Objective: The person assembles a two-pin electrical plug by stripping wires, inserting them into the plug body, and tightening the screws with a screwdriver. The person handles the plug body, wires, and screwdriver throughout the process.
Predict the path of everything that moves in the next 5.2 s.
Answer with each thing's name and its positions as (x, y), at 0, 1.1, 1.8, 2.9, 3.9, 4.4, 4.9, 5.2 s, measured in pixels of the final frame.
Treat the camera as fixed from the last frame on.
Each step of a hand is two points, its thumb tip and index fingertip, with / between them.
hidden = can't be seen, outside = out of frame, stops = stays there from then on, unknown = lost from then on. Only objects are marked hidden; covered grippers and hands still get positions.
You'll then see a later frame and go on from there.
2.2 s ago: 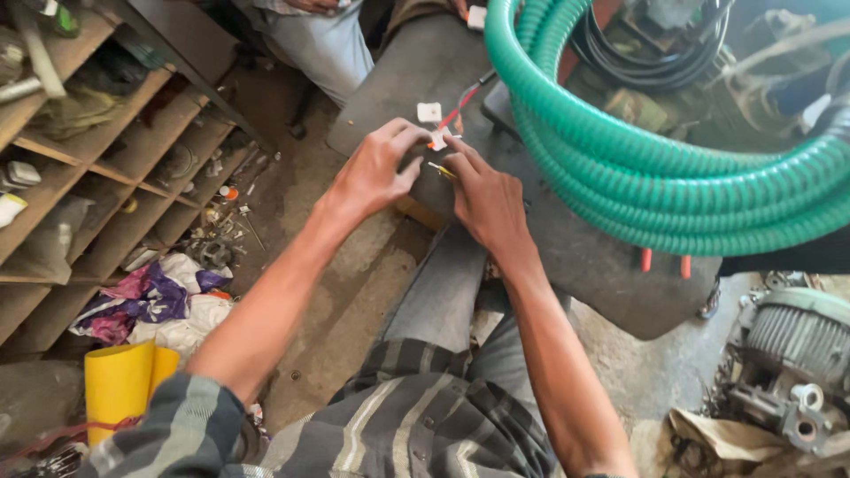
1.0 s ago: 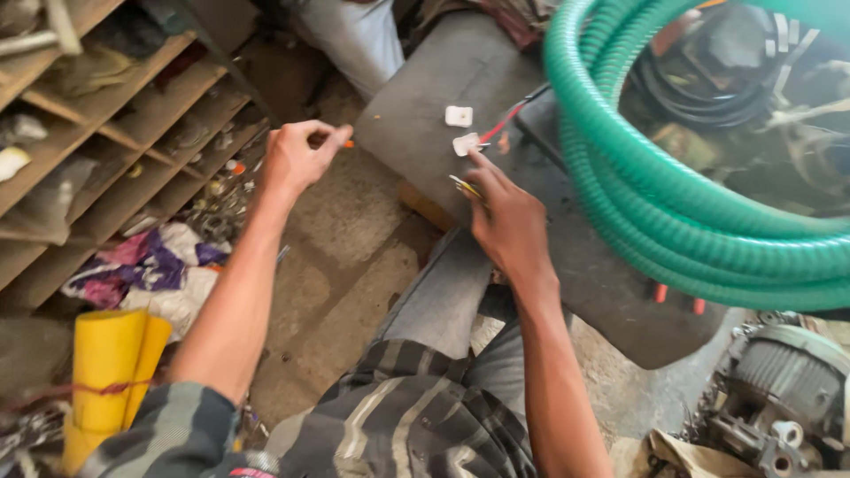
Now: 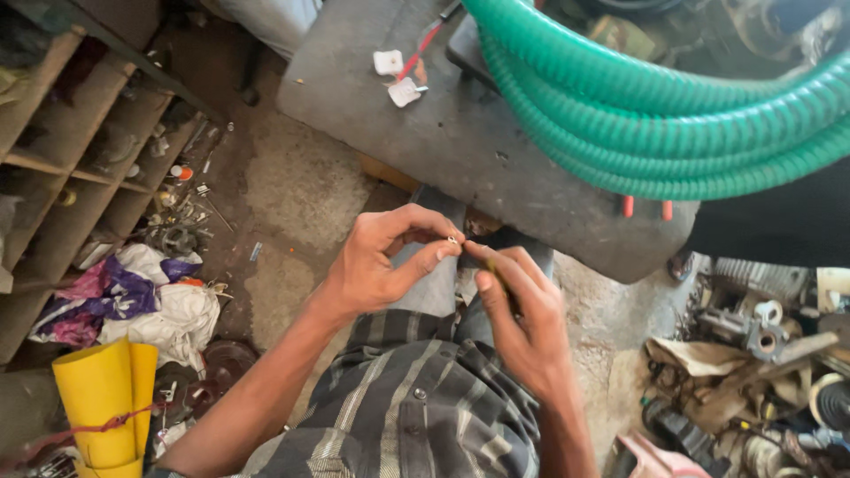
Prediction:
yellow screwdriver: (497, 275) (523, 294) (523, 295) (519, 291) (511, 277) (506, 274) (476, 255) (461, 146)
small metal plug pin: (452, 240) (470, 258) (474, 259) (466, 255) (470, 247) (461, 239) (401, 209) (352, 200)
left hand: (445, 248)/(451, 233) (464, 262)/(469, 253) (467, 262)/(471, 250) (456, 255)/(460, 246) (464, 247)/(469, 234) (453, 241)/(459, 228) (395, 214)/(400, 199) (354, 203)/(357, 191)
right hand: (475, 278)/(475, 248) (494, 285)/(501, 268) (494, 285)/(497, 268) (494, 283)/(500, 262) (497, 271)/(504, 252) (485, 270)/(495, 251) (446, 239)/(463, 227) (433, 104)/(446, 56)

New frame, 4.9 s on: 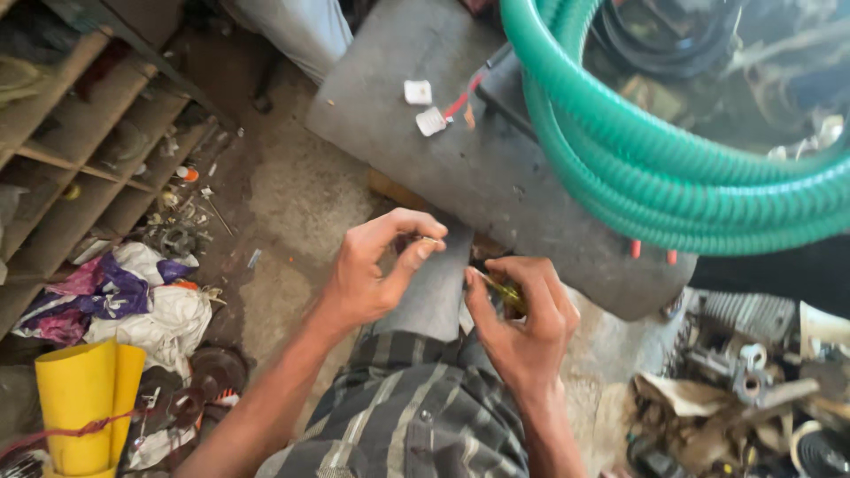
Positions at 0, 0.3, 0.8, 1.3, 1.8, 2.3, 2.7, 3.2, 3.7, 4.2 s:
yellow screwdriver: (505, 291) (501, 188) (519, 199) (519, 248) (518, 289) (532, 268) (527, 271) (536, 272) (547, 259) (516, 267)
small metal plug pin: (433, 240) (389, 229) (418, 172) hidden hidden hidden hidden hidden hidden hidden
black cable with red and black wire ends: (481, 74) (481, 74) (515, 96) (502, 165) (492, 204) (498, 213) (501, 192) (514, 192) (506, 192) (484, 175)
left hand: (428, 245)/(433, 231) (391, 232)/(394, 220) (415, 178)/(432, 150) (493, 129)/(499, 145) (508, 171)/(501, 198) (517, 204)/(508, 223) (511, 206)/(495, 211) (522, 210)/(506, 211) (511, 208)/(496, 209) (486, 191)/(469, 199)
right hand: (476, 273)/(495, 262) (477, 146)/(496, 106) (499, 152)/(508, 144) (511, 214)/(501, 198) (501, 258)/(496, 252) (514, 263)/(525, 240) (502, 251)/(503, 241) (558, 244)/(550, 239) (527, 237)/(528, 235) (494, 236)/(511, 220)

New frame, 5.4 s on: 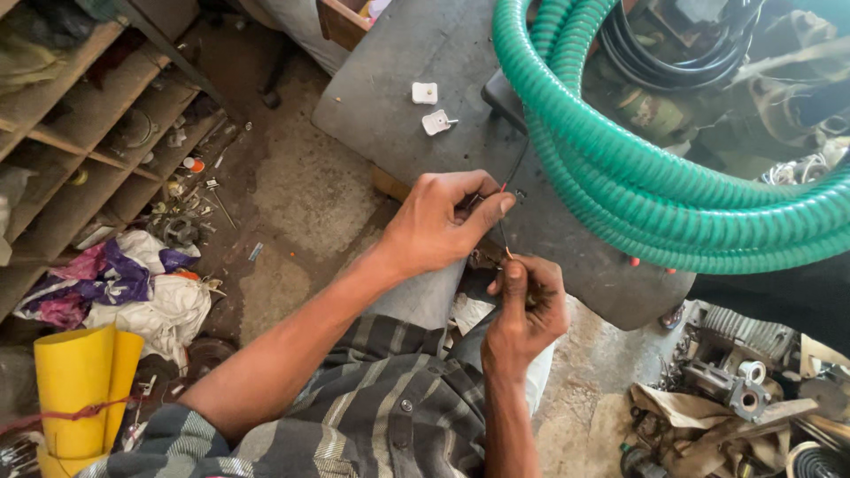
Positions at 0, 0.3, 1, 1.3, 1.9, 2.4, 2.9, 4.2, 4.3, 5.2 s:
yellow screwdriver: (529, 297) (540, 293) (537, 269) (529, 273) (530, 285) (536, 285) (531, 289) (521, 262) (512, 280) (533, 263)
black cable with red and black wire ends: (503, 189) (506, 187) (503, 187) (499, 183) (499, 199) (510, 196) (511, 196) (499, 197) (498, 197) (474, 184)
left hand: (509, 202)/(494, 202) (511, 201)/(491, 209) (492, 225)/(488, 234) (489, 220)/(482, 232) (501, 220)/(496, 239) (513, 223)/(514, 233) (511, 223)/(519, 232) (500, 226)/(489, 232) (498, 226)/(489, 232) (472, 204)/(474, 214)
right hand: (511, 262)/(509, 260) (498, 264)/(537, 247) (502, 245)/(510, 233) (497, 241)/(514, 232) (509, 240)/(517, 230) (526, 234)/(536, 228) (519, 234)/(533, 232) (494, 237)/(495, 232) (506, 242)/(510, 236) (513, 225)/(511, 198)

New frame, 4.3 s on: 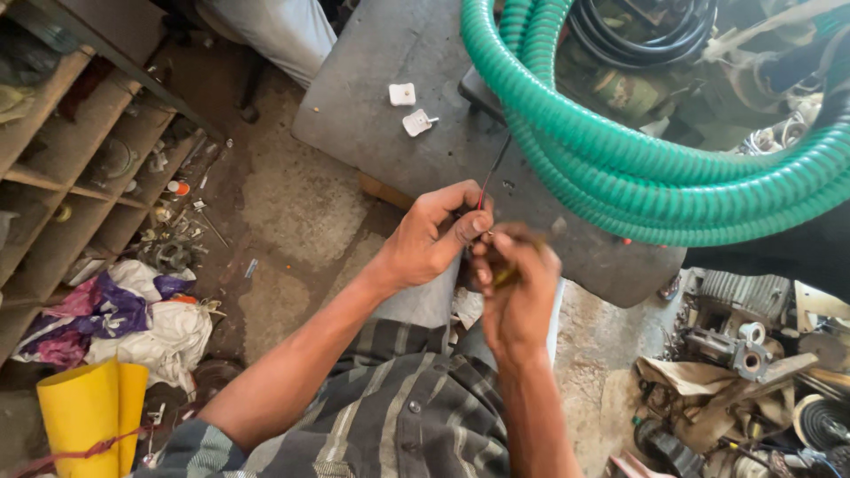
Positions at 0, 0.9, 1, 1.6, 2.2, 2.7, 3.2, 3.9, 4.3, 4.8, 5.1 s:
yellow screwdriver: (506, 272) (524, 253) (491, 246) (483, 205) (487, 207) (475, 200) (465, 194) (478, 201) (483, 204) stops
small metal plug pin: hidden hidden hidden (396, 194) (426, 166) (429, 168) hidden hidden (437, 162) (443, 176) (446, 184)
black cable with red and black wire ends: (483, 191) (459, 181) (456, 181) (448, 162) (448, 172) (443, 173) (444, 170) (446, 167) (447, 167) (454, 186) (453, 184)
left hand: (487, 220)/(479, 227) (459, 202)/(462, 210) (452, 197)/(455, 213) (387, 160)/(416, 159) (420, 183)/(434, 97) (414, 172)/(458, 102) (408, 189)/(468, 104) (429, 179)/(470, 96) (418, 169)/(458, 102) (425, 195)/(425, 179) (439, 196)/(439, 168)
right hand: (496, 235)/(500, 229) (501, 218)/(497, 192) (482, 202)/(467, 179) (461, 175)/(460, 164) (465, 189)/(458, 166) (455, 188)/(450, 169) (456, 186)/(457, 173) (452, 173)/(458, 167) (449, 179)/(452, 166) (454, 190)/(467, 179) (450, 191)/(464, 182)

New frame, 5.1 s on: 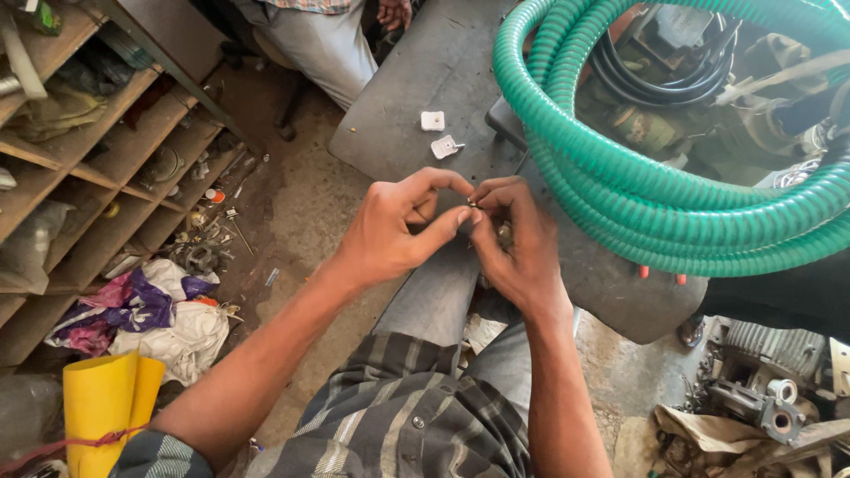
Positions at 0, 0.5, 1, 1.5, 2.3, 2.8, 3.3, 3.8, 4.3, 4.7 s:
yellow screwdriver: (503, 232) (508, 237) (507, 237) (502, 225) (513, 225) (524, 233) (511, 236) (499, 232) (524, 234) (520, 230)
small metal plug pin: (470, 204) (475, 207) hidden hidden (443, 201) (468, 203) (453, 202) (460, 203) (476, 199) (472, 186)
black cable with red and black wire ends: (477, 206) (481, 209) (475, 182) (477, 201) (482, 192) (481, 199) (474, 207) (476, 211) (488, 198) (483, 188)
left hand: (462, 215)/(464, 189) (467, 214)/(471, 200) (460, 199)/(458, 195) (454, 208)/(456, 202) (448, 208)/(459, 153) (460, 202)/(472, 195) (460, 204)/(445, 193) (461, 207)/(453, 184) (461, 205)/(467, 189) (464, 189)/(465, 178)
right hand: (473, 212)/(487, 205) (476, 216)/(489, 208) (478, 200)/(479, 185) (478, 207)/(481, 201) (484, 202)/(492, 182) (487, 208)/(493, 195) (481, 213)/(483, 203) (471, 217)/(478, 200) (495, 207)/(502, 192) (488, 198)/(500, 192)

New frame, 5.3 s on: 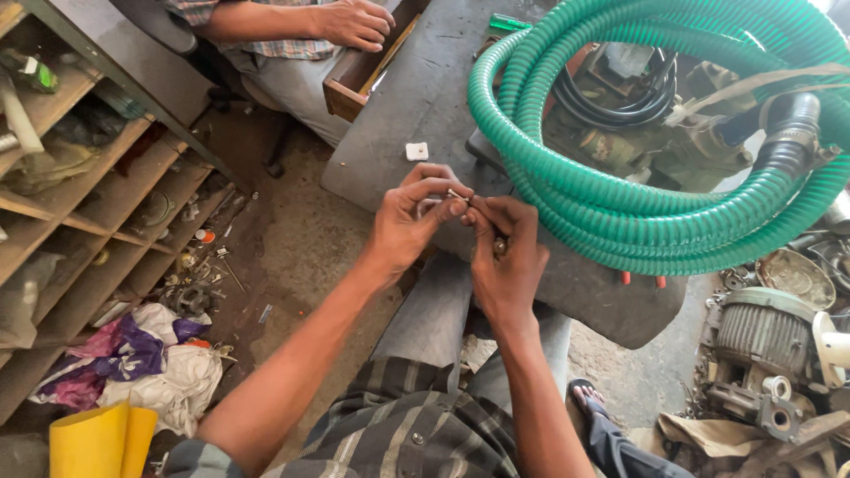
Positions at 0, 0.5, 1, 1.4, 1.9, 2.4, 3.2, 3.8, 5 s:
yellow screwdriver: (499, 246) (542, 306) (532, 270) (541, 275) (517, 251) (511, 237) (509, 248) (499, 242) (507, 253)
small metal plug pin: (457, 195) (495, 206) (489, 207) (484, 208) (474, 204) (478, 205) (466, 201) stops
black cable with red and black wire ends: (471, 202) (498, 230) (481, 237) (479, 223) (481, 220) (479, 221) (469, 214) (463, 219) (462, 216)
left hand: (463, 203)/(468, 193) (492, 214)/(495, 205) (494, 222)/(500, 203) (478, 211)/(483, 200) (466, 207)/(477, 203) (468, 208)/(475, 205) (464, 203)/(468, 200) (463, 210)/(467, 205) (455, 206)/(463, 199)
right hand: (479, 212)/(495, 199) (533, 258)/(543, 240) (515, 229)/(515, 208) (511, 236)/(540, 223) (504, 250)/(514, 232) (513, 246)/(519, 238) (493, 250)/(515, 236) (505, 247)/(511, 250) (492, 249)/(504, 242)

